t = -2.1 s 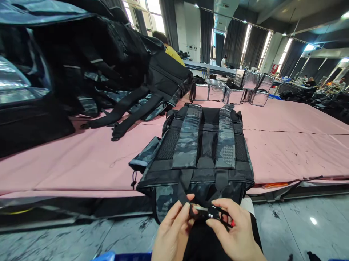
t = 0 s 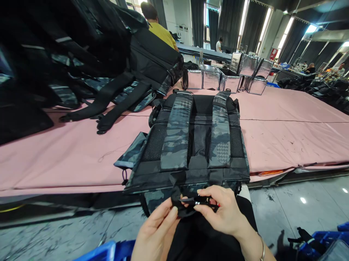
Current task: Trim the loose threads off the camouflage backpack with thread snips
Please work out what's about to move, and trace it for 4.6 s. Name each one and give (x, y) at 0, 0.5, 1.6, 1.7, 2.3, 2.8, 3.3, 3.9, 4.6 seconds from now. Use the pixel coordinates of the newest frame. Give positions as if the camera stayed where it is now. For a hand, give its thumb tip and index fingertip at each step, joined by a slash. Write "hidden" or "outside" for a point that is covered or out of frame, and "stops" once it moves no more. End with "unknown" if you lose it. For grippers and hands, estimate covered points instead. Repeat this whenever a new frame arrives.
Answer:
thread snips with red grip: (198, 200) (198, 197) (209, 185) (207, 185) (196, 193) (199, 192) (195, 194) (195, 197) (177, 195)
left hand: (178, 208)/(178, 197) (179, 200)/(178, 190) (179, 207)/(179, 198) (178, 207)/(177, 197) (179, 207)/(178, 195) (180, 206)/(180, 201) (181, 205)/(181, 198) (182, 209)/(183, 201) (149, 184)/(144, 188)
right hand: (197, 206)/(196, 198) (191, 203)/(193, 199) (205, 185)/(203, 183) (204, 190)/(202, 184) (196, 196)/(193, 195) (200, 192)/(197, 193) (196, 196)/(194, 195) (197, 198)/(193, 201) (179, 201)/(179, 192)

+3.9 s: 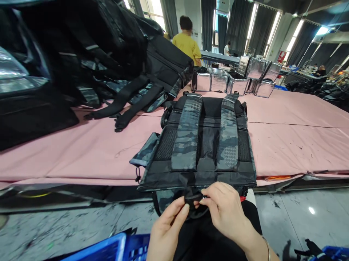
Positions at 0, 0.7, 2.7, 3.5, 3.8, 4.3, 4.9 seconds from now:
thread snips with red grip: (203, 196) (187, 192) (179, 189) (172, 197) (171, 197) (173, 197) (248, 202)
left hand: (191, 206)/(191, 198) (161, 180)/(156, 184) (147, 194)/(147, 182) unknown
right hand: (205, 196)/(201, 199) (188, 198)/(188, 190) (174, 191)/(179, 189) (170, 203)/(172, 202) (166, 203)/(171, 201) (168, 203)/(171, 196) (245, 201)/(245, 198)

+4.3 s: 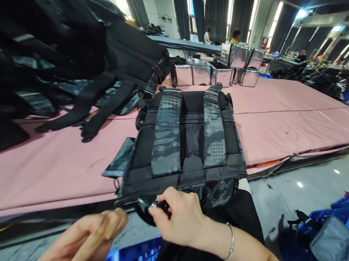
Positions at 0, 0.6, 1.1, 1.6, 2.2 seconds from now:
thread snips with red grip: (158, 206) (240, 195) (221, 205) (226, 202) (221, 189)
right hand: (153, 214)/(156, 205) (237, 194)/(236, 191) (221, 212)/(222, 203) (219, 206)/(223, 200) (214, 193)/(218, 199)

